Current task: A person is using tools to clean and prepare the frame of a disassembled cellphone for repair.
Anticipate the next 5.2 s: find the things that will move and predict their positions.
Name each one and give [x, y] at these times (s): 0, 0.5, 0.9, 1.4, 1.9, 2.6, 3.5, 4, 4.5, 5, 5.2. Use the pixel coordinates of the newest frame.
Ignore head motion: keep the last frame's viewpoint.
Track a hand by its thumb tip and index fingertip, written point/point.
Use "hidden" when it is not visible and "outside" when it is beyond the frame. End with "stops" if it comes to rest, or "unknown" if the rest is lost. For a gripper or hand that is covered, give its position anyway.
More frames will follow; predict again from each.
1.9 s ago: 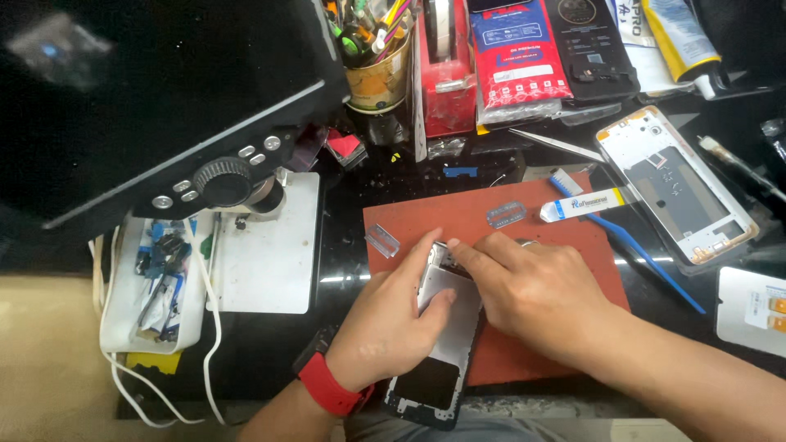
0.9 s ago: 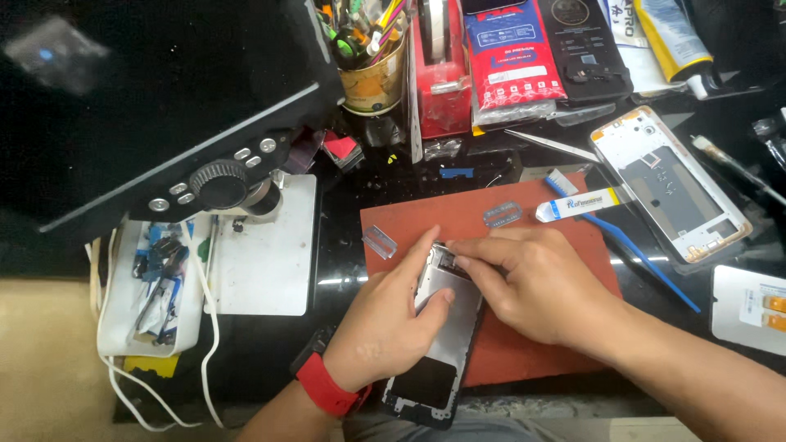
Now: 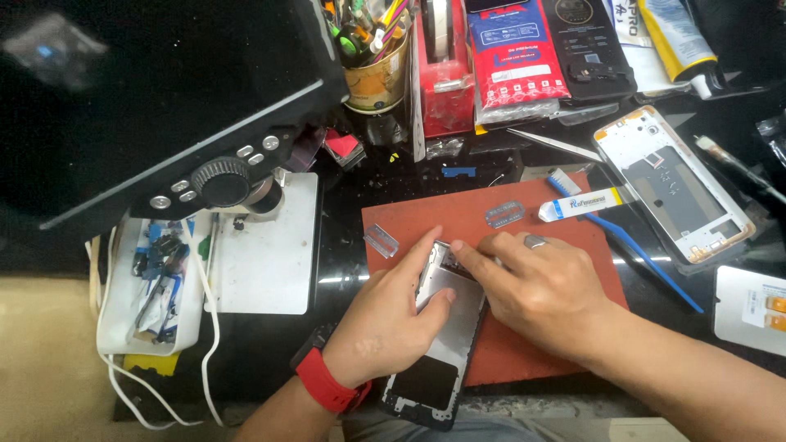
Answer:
metal tweezers: [473, 251] [475, 249] [474, 247] [474, 244] [473, 241] [501, 224] [512, 218] [494, 226] [471, 237] hidden hidden
right hand: [497, 255]/[455, 245] [479, 261]/[466, 243] [487, 251]/[471, 242] [491, 254]/[465, 241] [490, 242]/[476, 231] [507, 235]/[500, 208] [543, 229]/[515, 224] [529, 227]/[566, 254] [506, 252]/[480, 233] [505, 261]/[468, 245] [498, 268]/[469, 248]

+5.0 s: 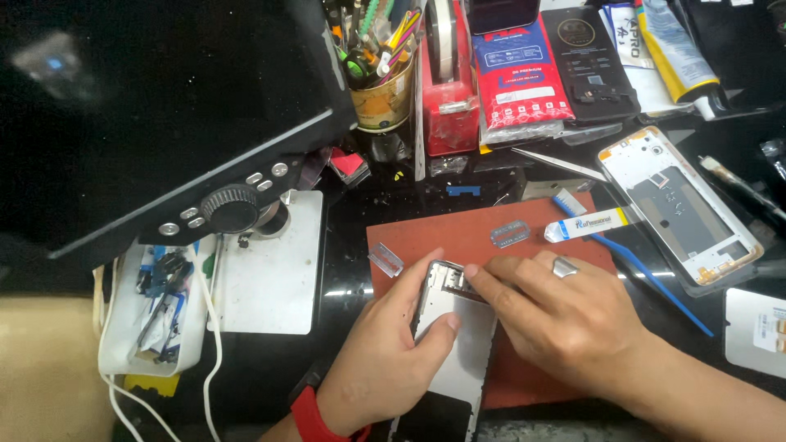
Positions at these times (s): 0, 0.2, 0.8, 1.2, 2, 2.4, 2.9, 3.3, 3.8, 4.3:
black phone frame with silver plate: [450, 359] [449, 358] [446, 353] [432, 341] stops
left hand: [449, 315]/[441, 252] [449, 314]/[441, 250] [443, 310]/[436, 245] [431, 292]/[416, 243] [432, 292]/[419, 242] [432, 295]/[422, 245] [433, 296]/[423, 245] [432, 296]/[425, 246] [434, 298]/[427, 251] [436, 299]/[435, 258]
right hand: [510, 283]/[473, 267] [503, 291]/[474, 270] [504, 277]/[483, 263] [510, 273]/[493, 262] [511, 279]/[489, 268] [497, 282]/[468, 259] [509, 284]/[485, 264] [511, 278]/[478, 266] [471, 273]/[446, 254] [461, 280]/[444, 255]

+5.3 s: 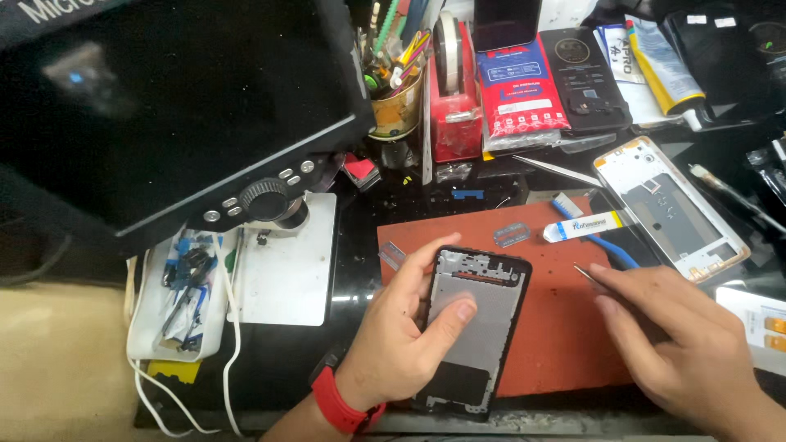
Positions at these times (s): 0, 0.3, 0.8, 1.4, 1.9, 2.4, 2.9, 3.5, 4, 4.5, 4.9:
black phone frame with silver plate: [473, 334] [469, 338] [468, 351] [465, 354] [462, 352] [461, 354] [469, 368] [481, 367] [454, 355] [449, 351] [446, 350]
metal tweezers: [608, 291] [581, 286] [500, 279] hidden hidden hidden [537, 273] [566, 312] hidden hidden hidden
left hand: [469, 305]/[459, 238] [465, 307]/[456, 240] [468, 317]/[460, 240] [469, 323]/[458, 241] [466, 317]/[456, 235] [470, 321]/[458, 239] [490, 342]/[468, 235] [450, 350]/[463, 307] [434, 315]/[436, 261] [428, 310]/[437, 256] [428, 311]/[441, 262]
right hand: [608, 302]/[594, 272] [579, 294]/[562, 263] [524, 294]/[510, 270] [496, 286]/[477, 267] [488, 294]/[469, 276] [485, 323]/[457, 301] [505, 305]/[487, 263] [540, 337]/[533, 291] [556, 319]/[518, 308] [545, 315]/[507, 307] [531, 323]/[484, 314]

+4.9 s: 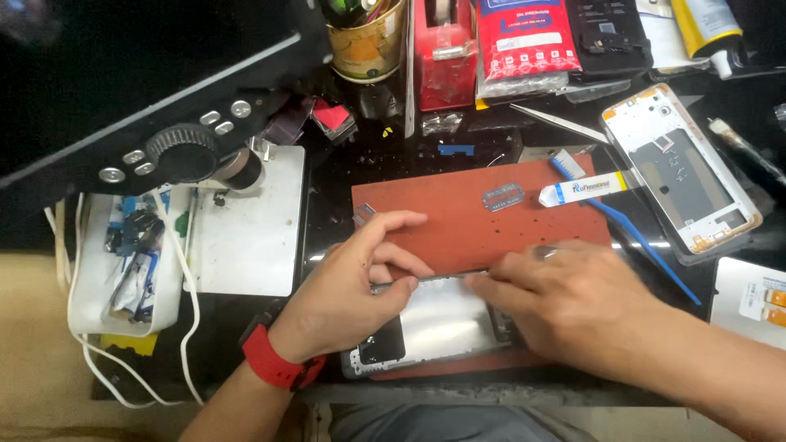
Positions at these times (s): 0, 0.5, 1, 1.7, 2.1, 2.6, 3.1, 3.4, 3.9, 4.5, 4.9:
metal tweezers: hidden hidden hidden hidden hidden hidden hidden [469, 272] [487, 258] [508, 243] [486, 297]
left hand: [408, 281]/[424, 225] [404, 284]/[426, 227] [405, 284]/[427, 229] [405, 289]/[426, 231] [407, 284]/[426, 229] [411, 284]/[424, 227] [408, 285]/[422, 228] [412, 284]/[423, 228] [415, 283]/[423, 227] [405, 256]/[418, 226] [403, 237]/[419, 216]
right hand: [521, 294]/[470, 284] [512, 286]/[470, 278] [533, 279]/[489, 278] [539, 283]/[495, 276] [511, 285]/[476, 274] [510, 290]/[479, 281] [512, 276]/[471, 275] [497, 276]/[471, 271] [494, 290]/[458, 280] [512, 257]/[495, 224] [474, 384]/[476, 260]

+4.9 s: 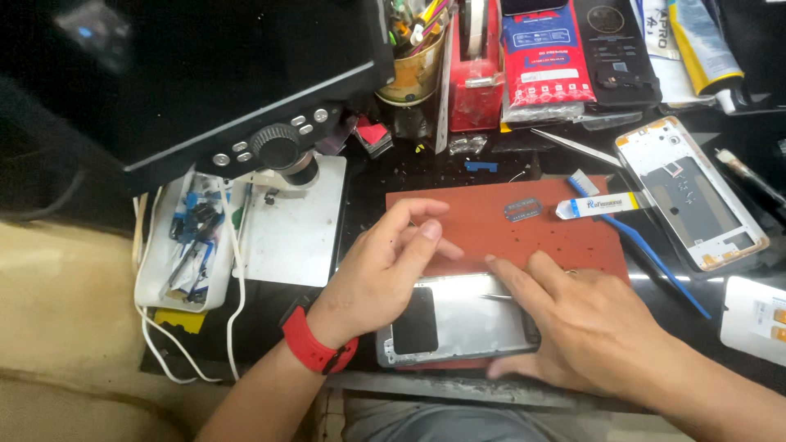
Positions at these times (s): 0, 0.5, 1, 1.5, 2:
black phone frame with silver plate: [458, 320] [459, 279] [431, 313] [425, 319] [445, 328]
metal tweezers: [504, 297] [514, 279] [549, 235] [554, 216] [483, 249]
left hand: [435, 228]/[448, 215] [357, 298]/[408, 192] [297, 296]/[405, 209] [294, 287]/[415, 211] [342, 263]/[456, 232]
right hand: [489, 379]/[495, 261] [462, 373]/[499, 242] [565, 240]/[536, 236] [552, 243]/[543, 203] [502, 265]/[491, 246]

